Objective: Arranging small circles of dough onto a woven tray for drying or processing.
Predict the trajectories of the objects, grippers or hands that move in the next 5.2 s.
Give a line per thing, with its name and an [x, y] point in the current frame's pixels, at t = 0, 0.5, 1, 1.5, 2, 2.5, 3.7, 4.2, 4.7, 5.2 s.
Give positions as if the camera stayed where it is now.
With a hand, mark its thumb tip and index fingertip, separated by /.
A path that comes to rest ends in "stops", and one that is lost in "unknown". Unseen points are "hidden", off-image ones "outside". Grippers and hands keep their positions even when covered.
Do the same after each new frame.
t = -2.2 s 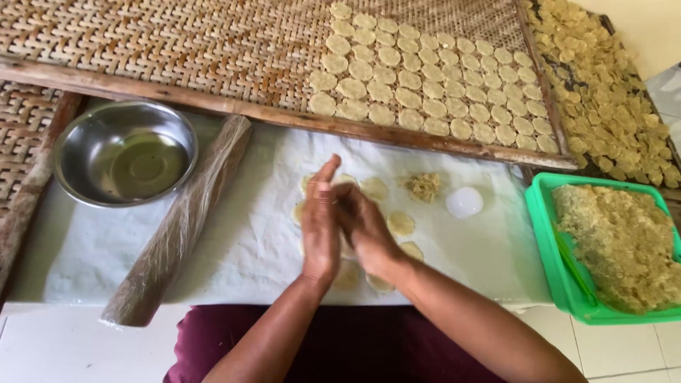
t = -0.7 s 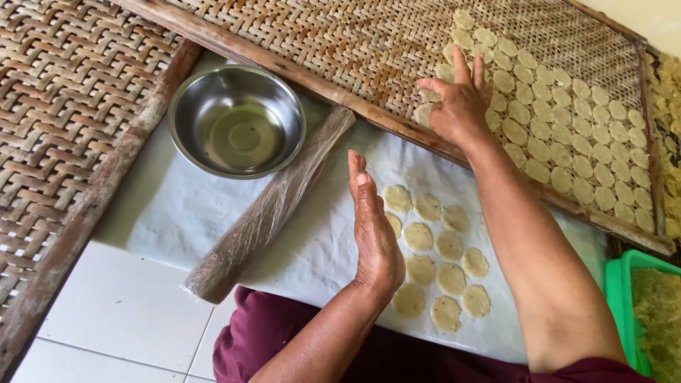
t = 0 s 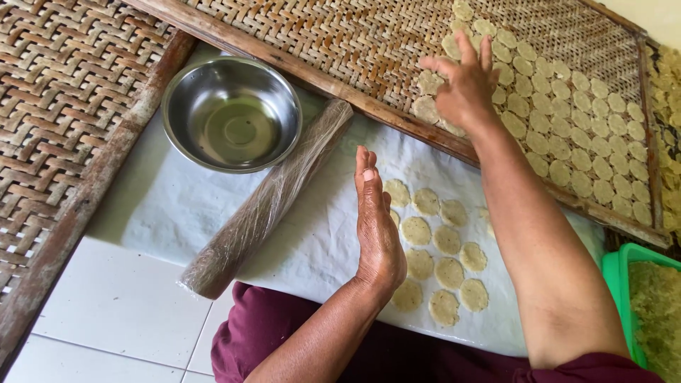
left hand: [368, 175]/[358, 147] [370, 174]/[369, 148] [373, 173]/[374, 149] [373, 177]/[372, 149] [371, 173]/[376, 148] [372, 174]/[376, 149] [371, 167]/[376, 145] [381, 173]/[387, 146] [389, 180]/[393, 154] [390, 182]/[396, 157]
right hand: [452, 96]/[422, 68] [443, 102]/[417, 88] [440, 92]/[417, 90] [436, 83]/[428, 79] [417, 82]/[416, 82] [417, 88]/[417, 86] [430, 80]/[412, 74] [513, 134]/[519, 122] [528, 229]/[523, 224] [514, 162]/[504, 155]

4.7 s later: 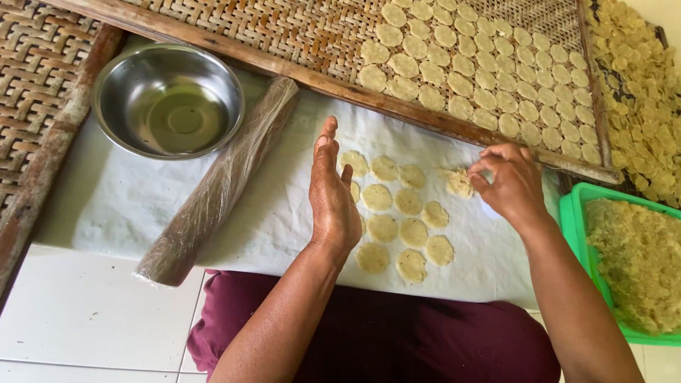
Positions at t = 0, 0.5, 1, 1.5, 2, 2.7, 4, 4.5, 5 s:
left hand: [322, 141]/[329, 118] [325, 143]/[334, 122] [295, 155]/[319, 130] [283, 125]/[301, 96] [363, 166]/[335, 117] [326, 108]/[316, 82] [293, 112]/[292, 79] [298, 115]/[297, 81] [306, 117]/[301, 80]
right hand: [473, 176]/[468, 172] [442, 109]/[432, 105] [222, 103]/[196, 116] [327, 142]/[316, 133] [382, 163]/[366, 139] [487, 185]/[483, 179] [387, 254]/[384, 243] [352, 252]/[353, 234] [355, 242]/[343, 226]

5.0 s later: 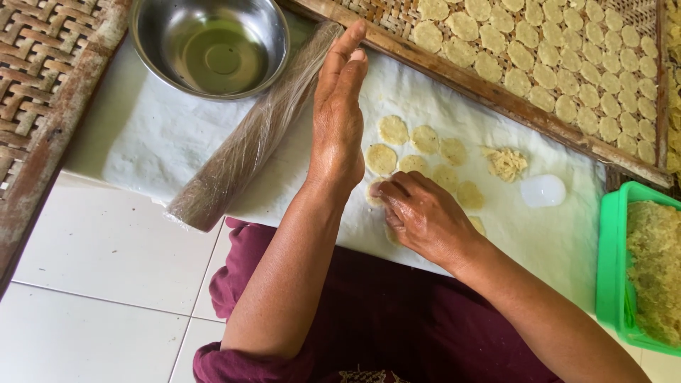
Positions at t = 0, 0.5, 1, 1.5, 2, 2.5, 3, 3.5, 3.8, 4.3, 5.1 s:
small round dough disc: [376, 194] [375, 189] [378, 188] [423, 139] [424, 21] [399, 25] [399, 23] [399, 19] outside [398, 13] [390, 10]
left hand: [360, 64]/[359, 24] [359, 64]/[359, 26] [361, 66]/[360, 24] [358, 63]/[357, 23] [350, 55]/[353, 23] [354, 51]/[360, 19] [356, 51]/[364, 21] [359, 54]/[366, 23] [360, 55]/[366, 26] [358, 57]/[365, 26] [348, 53]/[352, 20]
right hand: [385, 211]/[376, 192] [390, 207]/[374, 180] [383, 203]/[376, 183] [439, 136]/[428, 126] [438, 8]/outside [415, 18]/[410, 3] [428, 7]/outside [409, 11]/outside outside [415, 3]/outside [390, 106]/[393, 98]

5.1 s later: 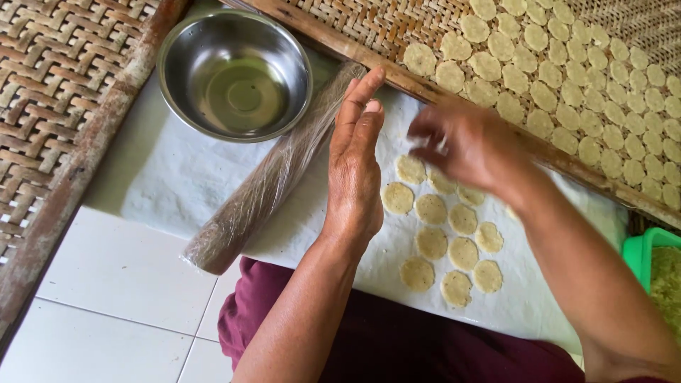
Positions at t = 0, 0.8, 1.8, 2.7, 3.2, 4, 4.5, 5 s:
small round dough disc: [397, 198] [397, 198] [399, 199] [397, 192] [396, 189] [424, 27] [428, 34] [425, 36]
right hand: [410, 149]/[413, 141] [401, 193]/[400, 193] [413, 196]/[408, 188] [411, 190]/[400, 175] [409, 192]/[397, 169] [446, 22]/[438, 7] [453, 39]/[442, 18] [469, 48]/[445, 20]

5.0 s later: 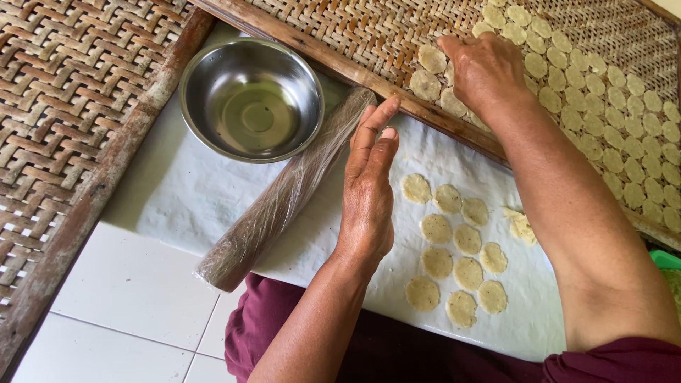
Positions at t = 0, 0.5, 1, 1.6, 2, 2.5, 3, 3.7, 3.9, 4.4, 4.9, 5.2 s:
small round dough disc: [416, 188] [416, 188] [415, 187] [436, 173] [482, 60] [435, 38] [438, 36] [452, 34] [447, 38] [445, 40] [443, 41] [439, 43]
left hand: [389, 134]/[397, 100] [386, 137]/[390, 103] [387, 140]/[392, 103] [386, 139]/[390, 103] [391, 141]/[395, 107] [396, 143]/[404, 115] [400, 146]/[406, 116] [402, 145]/[408, 120] [403, 147]/[409, 122] [406, 149]/[414, 125] [407, 146]/[415, 123] [384, 135]/[390, 106]
right hand: [470, 71]/[447, 45] [411, 199]/[420, 184] [421, 186]/[414, 173] [449, 161]/[439, 148] [503, 51]/[493, 34] [452, 28]/[445, 15] [449, 31]/[448, 11] [457, 4]/[449, 8] [453, 4]/[444, 14] [453, 5]/[447, 16] [448, 17]/[450, 21] [459, 28]/[466, 24]

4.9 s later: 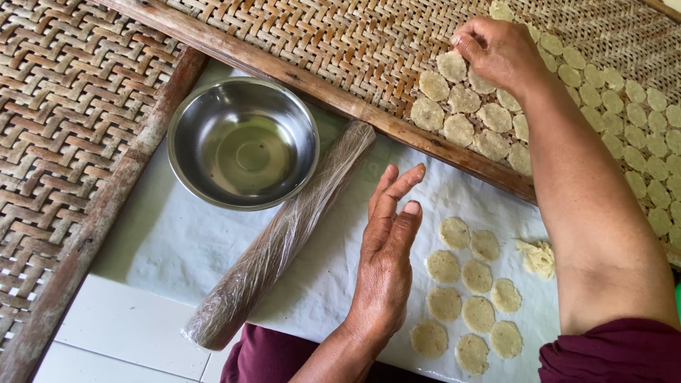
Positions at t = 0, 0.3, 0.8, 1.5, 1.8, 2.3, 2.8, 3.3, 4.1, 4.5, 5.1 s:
small round dough disc: [454, 232] [454, 232] [454, 232] [447, 230] [447, 229] [481, 197] [486, 57] [464, 41] [462, 45] stops
left hand: [412, 203]/[421, 171] [386, 194]/[393, 155] [387, 196]/[393, 155] [390, 198]/[394, 158] [390, 197]/[394, 157] [394, 199]/[400, 157] [409, 213]/[414, 175] [426, 222]/[431, 190] [430, 228]/[433, 194] [432, 230]/[433, 196] [443, 242]/[437, 202]
right hand: [455, 41]/[458, 44] [467, 53]/[475, 48] [452, 245]/[457, 231] [460, 234]/[451, 219] [463, 237]/[451, 222] [490, 198]/[479, 174] [494, 46]/[489, 25] [476, 33]/[471, 16] [474, 32]/[470, 17] [473, 34]/[469, 20] [468, 33]/[466, 19]

